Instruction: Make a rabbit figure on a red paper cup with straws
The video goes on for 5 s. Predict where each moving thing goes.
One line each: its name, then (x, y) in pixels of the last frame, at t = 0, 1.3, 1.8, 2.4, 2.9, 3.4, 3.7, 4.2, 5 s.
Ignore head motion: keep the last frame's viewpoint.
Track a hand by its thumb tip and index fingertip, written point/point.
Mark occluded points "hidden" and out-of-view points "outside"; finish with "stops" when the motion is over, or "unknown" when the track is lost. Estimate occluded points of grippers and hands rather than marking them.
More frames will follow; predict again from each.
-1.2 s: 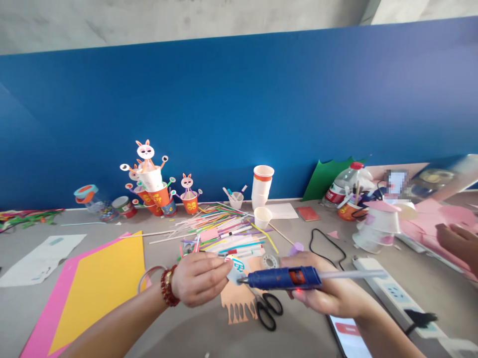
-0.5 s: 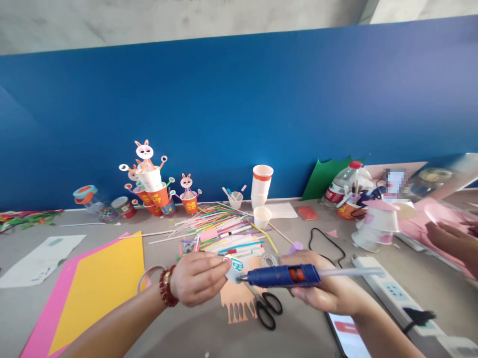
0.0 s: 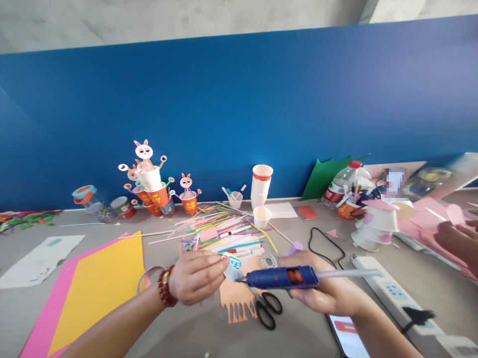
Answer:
blue hot glue gun: (284, 277) (292, 221) (287, 225) stops
white paper rabbit face cutout: (233, 267) (234, 292) (224, 269) (232, 278) (230, 314) (231, 304) (240, 303) (235, 310) (234, 320)
left hand: (219, 278)/(228, 280) (220, 300)/(229, 296) (219, 275)/(223, 282) (223, 289)/(229, 286) (220, 316)/(219, 315) (227, 306)/(229, 299) (230, 298)/(232, 300) (231, 312)/(231, 309) (233, 324)/(236, 321)
right hand: (288, 286)/(290, 298) (307, 211)/(304, 213) (244, 296)/(244, 298) (234, 294)/(229, 296) (253, 309)/(253, 317) (245, 300)/(244, 310) (250, 287)/(251, 295) (247, 306)/(244, 311) (243, 318)/(238, 332)

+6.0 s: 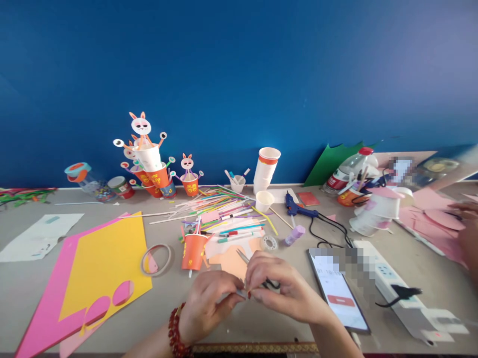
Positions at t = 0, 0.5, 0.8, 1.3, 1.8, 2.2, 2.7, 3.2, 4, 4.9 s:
white paper rabbit face cutout: (242, 293) (247, 288) (248, 287) (248, 286) (245, 283) (245, 284) (244, 285) (241, 281) (239, 276) (231, 274)
left hand: (240, 296)/(239, 293) (237, 286)/(236, 291) (238, 285)/(233, 291) (239, 280)/(232, 288) (237, 278)/(231, 287) (238, 278)/(231, 288) (238, 276)/(230, 287) (234, 273)/(226, 282) (233, 271)/(231, 274) (231, 271)/(229, 274)
right hand: (253, 290)/(252, 301) (251, 280)/(254, 285) (249, 278)/(253, 284) (248, 273)/(253, 279) (248, 276)/(250, 279) (245, 275)/(252, 280) (245, 275)/(248, 277) (248, 275)/(246, 270) (244, 270)/(247, 278) (238, 270)/(241, 279)

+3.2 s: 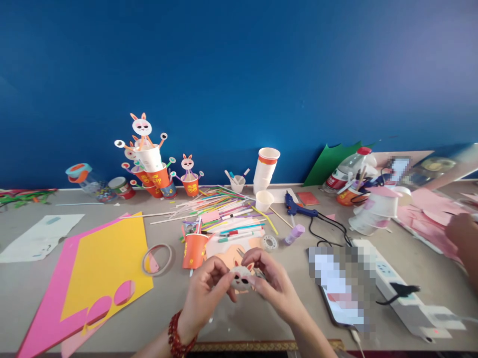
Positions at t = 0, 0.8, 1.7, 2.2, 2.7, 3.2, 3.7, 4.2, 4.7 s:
white paper rabbit face cutout: (242, 279) (240, 274) (232, 273) (233, 271) (236, 272) (240, 279) (238, 279) (246, 276) (254, 271)
left hand: (235, 271)/(227, 280) (234, 269)/(232, 272) (232, 270)/(230, 273) (229, 271)/(232, 270) (226, 270)/(233, 262) (221, 261)/(228, 256) (225, 266)/(230, 263) (208, 252)/(211, 263) (169, 251)/(171, 261)
right hand: (249, 273)/(246, 268) (244, 268)/(247, 276) (238, 269)/(242, 277) (240, 268)/(243, 275) (244, 269)/(246, 276) (249, 274)/(251, 282) (247, 273)/(248, 281) (254, 270)/(256, 278) (264, 265)/(265, 272)

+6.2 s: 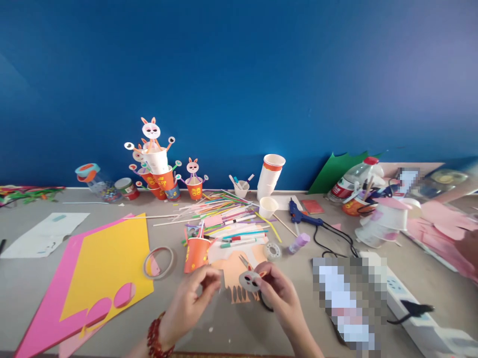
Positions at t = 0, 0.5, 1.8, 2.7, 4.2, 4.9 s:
white paper rabbit face cutout: (251, 281) (241, 279) (243, 282) (242, 280) (239, 275) (236, 276)
left hand: (218, 282)/(219, 281) (238, 276)/(233, 283) (241, 282)/(235, 290) (241, 280)/(236, 289) (235, 273)/(232, 280) (226, 263)/(226, 265)
right hand: (258, 276)/(259, 283) (250, 278)/(250, 275) (245, 272)/(247, 277) (242, 271)/(245, 274) (248, 273)/(248, 279) (245, 277)/(250, 286)

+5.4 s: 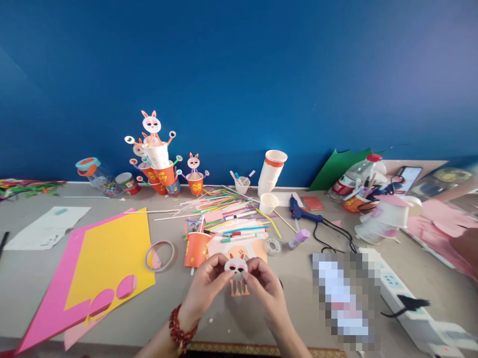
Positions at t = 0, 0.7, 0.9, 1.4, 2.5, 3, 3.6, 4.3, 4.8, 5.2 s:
roll of white tape: (160, 256) (160, 256) (160, 256) (160, 256) (160, 256) (149, 238) (242, 275) (247, 273) (241, 272) (232, 266)
left hand: (235, 269)/(231, 271) (193, 248)/(190, 243) (195, 245)/(184, 231) (203, 249)/(188, 229) (150, 232)/(152, 230) (157, 252)/(156, 253) (228, 294)/(239, 301) (243, 293)/(247, 298) (234, 286)/(242, 288) (237, 284)/(237, 286)
right hand: (245, 270)/(248, 278) (247, 270)/(253, 275) (246, 270)/(251, 273) (251, 261)/(251, 262) (262, 259)/(261, 255) (256, 262)/(253, 261) (249, 260)/(241, 265) (244, 259)/(240, 262) (242, 264)/(239, 262) (255, 273)/(250, 257)

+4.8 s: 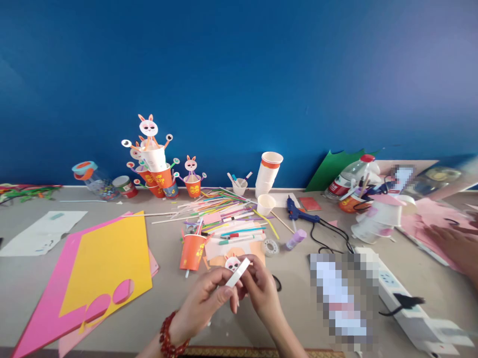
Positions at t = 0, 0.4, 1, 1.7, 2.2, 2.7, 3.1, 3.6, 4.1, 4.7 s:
roll of white tape: (238, 273) (229, 268) (230, 266) (226, 263) (224, 265) (142, 239) (151, 250) stops
red paper cup with straws: (192, 252) (192, 252) (192, 252) (192, 252) (192, 252) (192, 252) (192, 252) (212, 265) (226, 280) (216, 264)
left hand: (231, 287)/(239, 289) (234, 285)/(235, 288) (231, 284)/(237, 283) (226, 282)/(236, 278) (221, 282)/(233, 279) (146, 251)/(148, 243) (185, 251)/(174, 235) (212, 280)/(181, 251) (204, 263)/(211, 240) (215, 245)/(216, 243)
right hand: (239, 265)/(237, 263) (252, 274)/(247, 258) (243, 279)/(245, 286) (242, 280)/(241, 284) (243, 285)/(240, 290) (258, 268)/(254, 260) (239, 271)/(233, 253) (220, 285)/(243, 237) (225, 300)/(251, 240) (234, 279)/(246, 228)

